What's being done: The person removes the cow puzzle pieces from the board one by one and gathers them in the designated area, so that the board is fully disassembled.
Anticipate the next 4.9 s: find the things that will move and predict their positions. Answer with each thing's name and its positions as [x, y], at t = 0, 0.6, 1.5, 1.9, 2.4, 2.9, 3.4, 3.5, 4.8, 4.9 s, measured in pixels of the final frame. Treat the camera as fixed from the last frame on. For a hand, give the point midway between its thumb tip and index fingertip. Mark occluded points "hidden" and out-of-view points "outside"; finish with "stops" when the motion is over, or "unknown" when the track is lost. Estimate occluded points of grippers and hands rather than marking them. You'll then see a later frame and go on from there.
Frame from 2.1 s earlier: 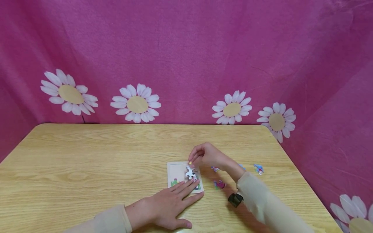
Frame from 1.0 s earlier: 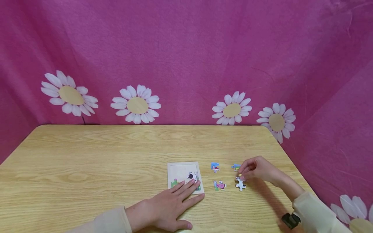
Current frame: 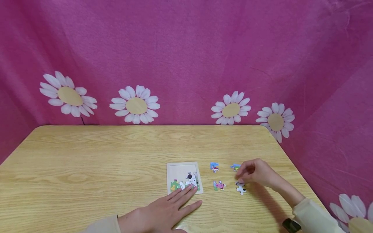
white puzzle piece with large black spot: [191, 177] [191, 177] [191, 177] [192, 177] [192, 177] [192, 177] [192, 177] [193, 175] [249, 181] [252, 182]
right hand: [237, 176] [212, 171] [196, 169] [196, 170] [196, 169] [197, 168] [197, 170] [197, 170] [250, 175] [253, 176]

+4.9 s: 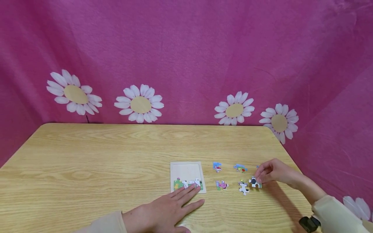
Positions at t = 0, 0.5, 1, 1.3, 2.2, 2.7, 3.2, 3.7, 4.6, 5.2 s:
white puzzle piece with large black spot: [255, 183] [264, 188] [267, 190] stops
green and yellow corner puzzle piece: [178, 184] [178, 184] [178, 184] [178, 184] [178, 184] [178, 184] [178, 184] [178, 184] [178, 181] [193, 179]
right hand: [256, 176] [265, 182] [267, 184] [265, 182] [209, 168] [190, 169] [183, 174] [182, 173] [183, 175] [196, 172]

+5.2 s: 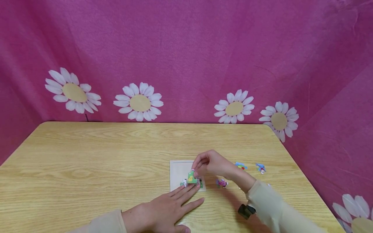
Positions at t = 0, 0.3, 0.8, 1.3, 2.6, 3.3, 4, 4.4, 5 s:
green and yellow corner puzzle piece: [192, 177] [207, 182] [222, 198] [226, 206] stops
green edge puzzle piece with cow front legs: [185, 183] [185, 183] [185, 183] [185, 183] [187, 185] [187, 184] [187, 183] [193, 182] [213, 185]
right hand: [196, 170] [210, 174] [223, 189] [226, 196] [190, 174] [187, 174] [189, 177] [194, 175] [212, 177]

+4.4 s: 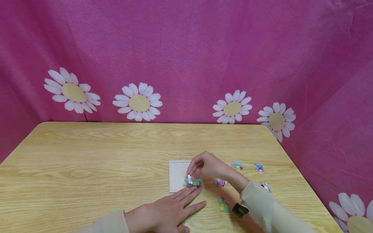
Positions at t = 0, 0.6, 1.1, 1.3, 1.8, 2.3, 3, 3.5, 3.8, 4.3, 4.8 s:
green edge puzzle piece with cow front legs: [192, 181] [212, 184] [228, 193] [234, 197] [243, 207] [245, 208] stops
right hand: [192, 174] [211, 176] [226, 184] [232, 189] [240, 199] [242, 200] [238, 195] [217, 183] [205, 175] [198, 171] [198, 171]

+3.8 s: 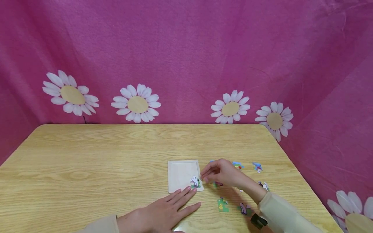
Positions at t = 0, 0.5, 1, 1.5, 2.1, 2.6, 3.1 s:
green corner puzzle piece with cow hind legs: [195, 183] [195, 183] [195, 182] [196, 183] [202, 181] [224, 181] [249, 189]
right hand: [204, 175] [197, 171] [196, 171] [198, 175] [204, 174] [224, 176] [246, 182]

